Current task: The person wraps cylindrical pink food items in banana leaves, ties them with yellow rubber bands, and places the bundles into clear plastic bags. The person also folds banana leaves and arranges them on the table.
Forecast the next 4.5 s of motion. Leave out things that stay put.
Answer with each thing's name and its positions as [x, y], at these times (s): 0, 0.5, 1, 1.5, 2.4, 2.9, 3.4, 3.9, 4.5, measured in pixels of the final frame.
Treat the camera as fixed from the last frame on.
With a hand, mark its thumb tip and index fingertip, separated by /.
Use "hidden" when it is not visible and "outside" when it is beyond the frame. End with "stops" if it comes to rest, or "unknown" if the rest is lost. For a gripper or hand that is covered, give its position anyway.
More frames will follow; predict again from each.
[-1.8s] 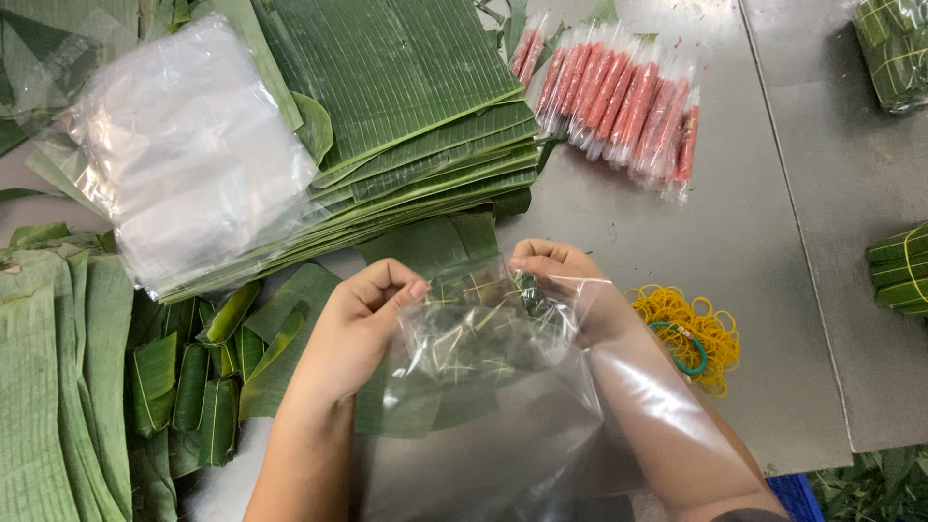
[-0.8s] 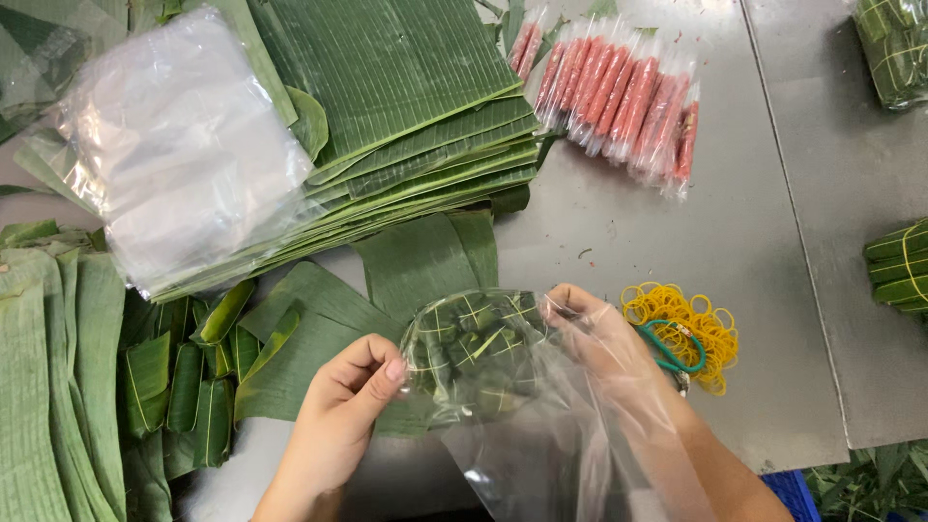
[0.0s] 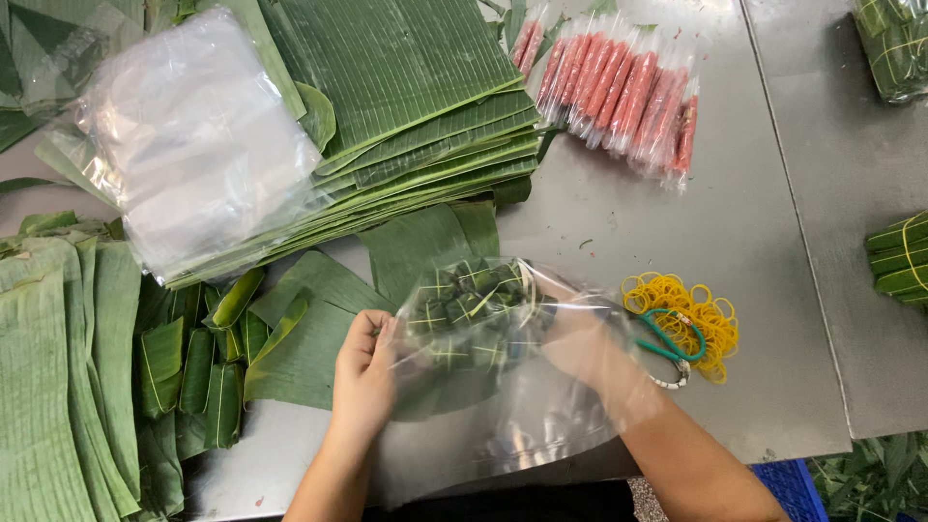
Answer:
bundle of banana-leaf rolls: [470, 316] [470, 316] [470, 316] [470, 316] [552, 400] [534, 369] [521, 383] [538, 396] [520, 394]
clear plastic bag: [508, 377] [541, 393] [512, 386] [503, 381] [556, 399] [541, 353] [528, 370] [533, 389] [527, 393]
left hand: [394, 323]/[402, 332] [422, 374]/[436, 362] [420, 355]/[420, 353] [396, 292]/[403, 298] [440, 296]/[438, 295] [569, 517]/[541, 444] [522, 497]/[446, 477] [496, 491]/[491, 479] [454, 454]/[503, 375]
right hand: [533, 330]/[535, 281] [524, 355]/[512, 336] [532, 314]/[509, 309] [495, 268]/[489, 273] [546, 312]/[542, 294] [697, 364]/[688, 356] [611, 349]/[603, 326] [641, 457]/[595, 410] [666, 445]/[639, 409]

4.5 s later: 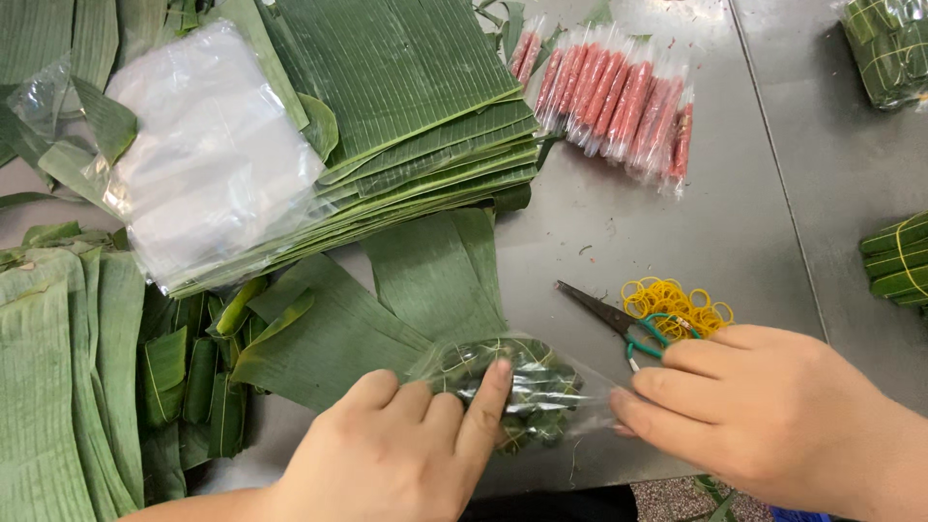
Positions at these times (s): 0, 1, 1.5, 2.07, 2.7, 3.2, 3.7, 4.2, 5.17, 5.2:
bundle of banana-leaf rolls: [515, 391] [512, 379] [512, 372] [483, 371] [672, 408] [662, 309] [524, 290] [523, 295] stops
clear plastic bag: [522, 391] [514, 380] [515, 372] [485, 370] [674, 405] [664, 307] [525, 289] [523, 298] [517, 304] [517, 302]
yellow rubber band: hidden hidden [711, 316] [505, 395] hidden hidden hidden [517, 365] [533, 399] [527, 374]
left hand: [452, 452]/[499, 374] [498, 400]/[531, 344] [491, 414]/[539, 361] [497, 440]/[504, 422] [477, 302]/[495, 327] [423, 241]/[453, 278] [521, 301]/[518, 300] [480, 405]/[501, 396] [513, 446]/[546, 415] [513, 431]/[559, 391]
right hand: [657, 439]/[630, 405] [666, 305]/[671, 286] [703, 304]/[709, 302] [523, 403]/[531, 387] [481, 327]/[481, 369] [520, 263]/[495, 275] [522, 378]/[544, 255] [529, 341]/[537, 325] [538, 371]/[536, 352] [538, 374]/[536, 353]

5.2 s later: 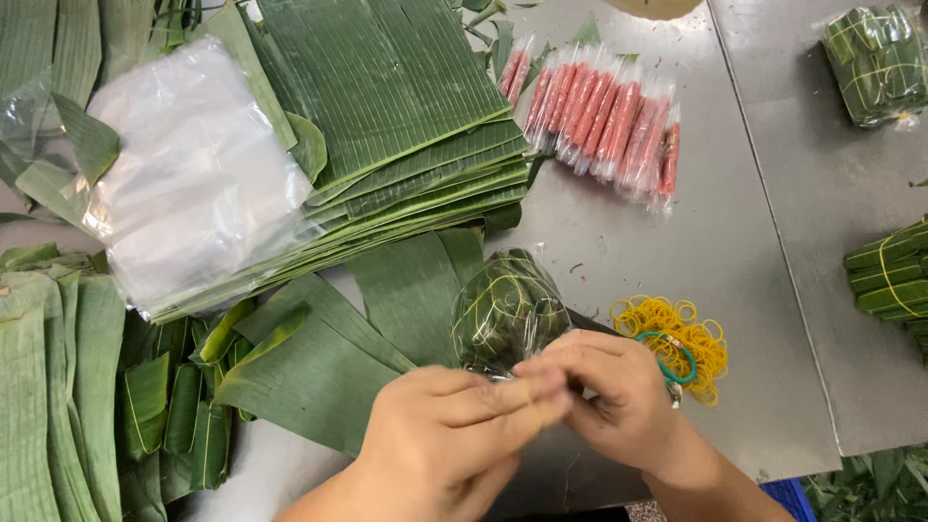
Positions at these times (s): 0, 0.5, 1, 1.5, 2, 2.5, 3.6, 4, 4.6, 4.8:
bundle of banana-leaf rolls: hidden [513, 329] [646, 308] [734, 37] stops
clear plastic bag: hidden [513, 329] [646, 308] [734, 37] stops
bundle of banana-leaf rolls: [889, 270] [889, 270] [889, 270] [889, 270] outside [912, 263] [646, 297] [390, 366] [365, 337] [396, 367]
bundle of banana-leaf rolls: hidden hidden outside outside outside outside [754, 237] [519, 249] [490, 244] [495, 239]
yellow rubber band: [522, 391] [606, 346] [659, 318] hidden hidden hidden hidden hidden hidden hidden
left hand: [509, 452]/[555, 411] [520, 387]/[512, 382] [466, 429]/[457, 397] [495, 430]/[498, 392] [512, 448]/[521, 400] [521, 449]/[530, 404] [599, 314]/[576, 249] [350, 345]/[379, 299] [417, 356]/[413, 302] [422, 413]/[453, 361]
right hand: [533, 390]/[531, 369] [526, 387]/[551, 268] [630, 296]/[650, 258] [853, 250]/outside [888, 278]/outside [852, 283]/outside [721, 295]/[772, 242] [524, 298]/[539, 221] [465, 264]/[482, 208] [481, 262]/[494, 208]

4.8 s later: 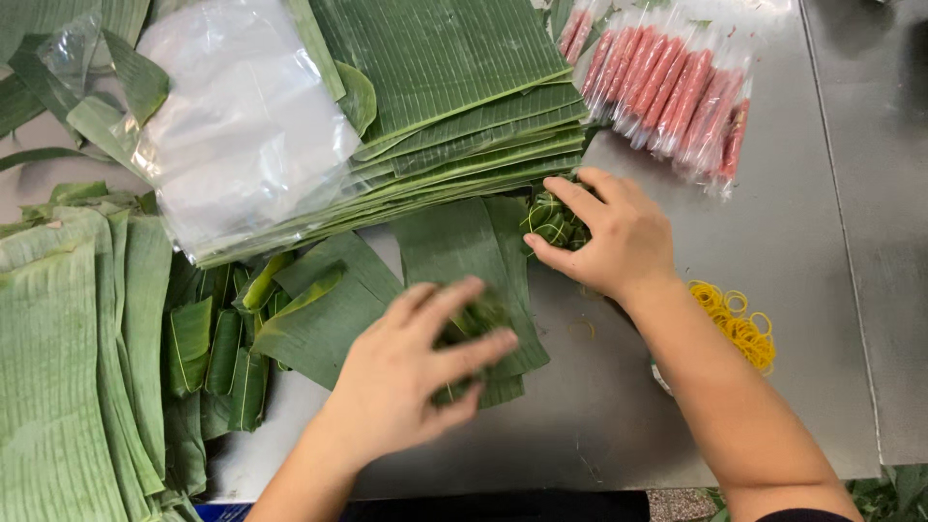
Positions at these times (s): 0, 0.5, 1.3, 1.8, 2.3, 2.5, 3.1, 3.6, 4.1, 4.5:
bundle of banana-leaf rolls: [467, 336] [482, 317] [485, 329] stops
bundle of banana-leaf rolls: [558, 215] [554, 230] [488, 325] stops
clear plastic bag: hidden [240, 125] [265, 236] [389, 343] [511, 448] [495, 409] [544, 271] [518, 280] [501, 348] [495, 346]
left hand: [471, 386]/[509, 337] [462, 341]/[462, 282] [244, 284]/[257, 283] outside [412, 390]/[418, 393] [410, 347]/[397, 305] [409, 315]/[415, 288] [401, 370]/[402, 321] [443, 360]/[416, 311] [409, 328]/[417, 322]
right hand: [534, 239]/[553, 183] [529, 267]/[547, 182] [432, 416]/[432, 286] outside [582, 367]/[597, 391] [555, 317]/[563, 274] [551, 299]/[530, 299] [554, 320]/[548, 327] [560, 331]/[539, 297] [534, 284]/[522, 283]

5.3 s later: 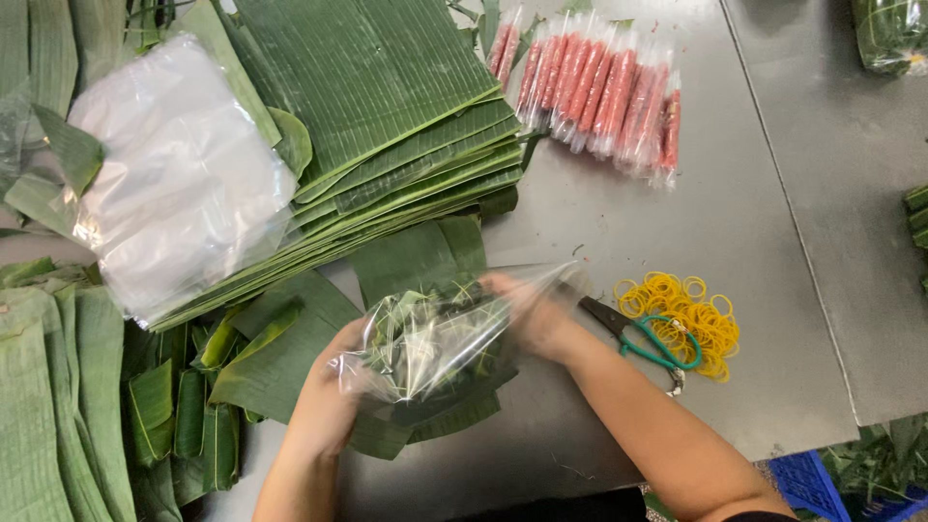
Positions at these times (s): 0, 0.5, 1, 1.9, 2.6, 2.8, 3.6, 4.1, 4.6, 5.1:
bundle of banana-leaf rolls: [452, 365] hidden hidden [458, 314] hidden hidden hidden hidden hidden hidden
bundle of banana-leaf rolls: [432, 339] [432, 339] [432, 339] [458, 315] [452, 335] [452, 335] [458, 343] [486, 357] [470, 387] [448, 285]
clear plastic bag: [442, 336] [480, 351] [473, 358] [492, 290] [503, 304] [478, 315] [476, 318] [488, 351] [472, 378] [466, 257]
yellow rubber band: hidden hidden hidden hidden hidden hidden hidden hidden [491, 382] [457, 363]
left hand: [380, 374]/[384, 323] [379, 379]/[387, 368] [392, 386]/[383, 362] [274, 380]/[313, 359] [451, 460]/[464, 371] [460, 419]/[469, 387] [486, 366]/[477, 273] [485, 379]/[515, 346] [471, 422]/[499, 410] [413, 171]/[423, 212]
right hand: [502, 311]/[484, 284] [512, 338]/[496, 331] [489, 350]/[487, 334] [673, 239]/[674, 238] [583, 312]/[526, 300] [580, 309]/[556, 295] [503, 328]/[501, 300] [547, 347]/[548, 335] [497, 379]/[504, 364] [481, 351]/[501, 428]

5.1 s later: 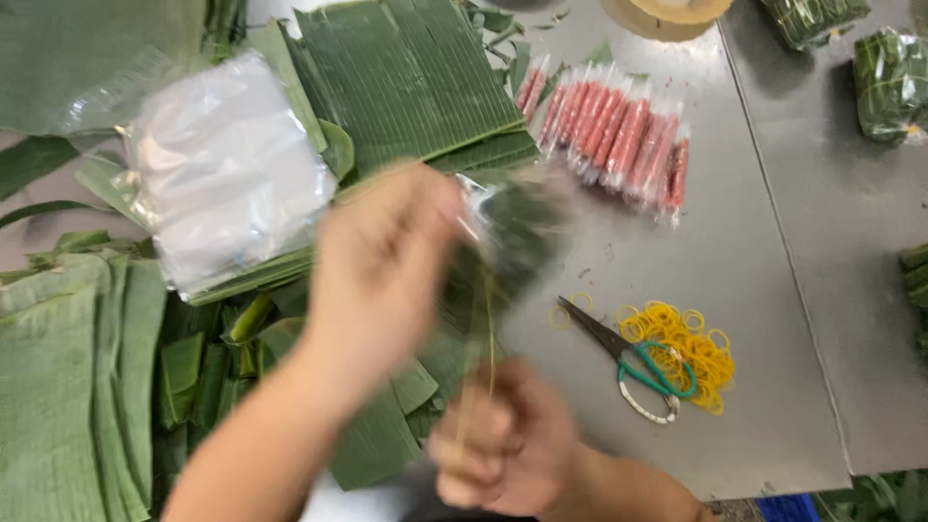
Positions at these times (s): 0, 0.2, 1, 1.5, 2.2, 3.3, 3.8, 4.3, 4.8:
bundle of banana-leaf rolls: hidden [852, 461] [588, 319] [514, 280] [543, 265] [579, 274] [734, 241] [836, 47] [836, 47]
bundle of banana-leaf rolls: [500, 254] [655, 387] [519, 288] [532, 308] [541, 295] [585, 324] [825, 211] [856, 77] [856, 77]
clear plastic bag: [500, 254] [706, 409] [515, 288] [528, 301] [541, 284] [592, 301] [790, 223] [863, 69] [863, 69]
yellow rubber band: [489, 341] [497, 338] [529, 326] [516, 341] [562, 317] hidden hidden hidden [893, 102]
left hand: [467, 174]/[470, 210] [517, 285]/[516, 300] [516, 273]/[508, 284] [490, 362]/[505, 361] [565, 382]/[558, 367] [627, 434]/[635, 402] [551, 478]/[564, 437] [538, 454]/[546, 413] [537, 449]/[543, 413]
right hand: [507, 338]/[523, 401] [560, 226]/[527, 231] [523, 360]/[538, 294] [544, 319]/[549, 304] [582, 320]/[572, 313] [623, 307]/[606, 277] [872, 239]/[795, 213] outside unknown

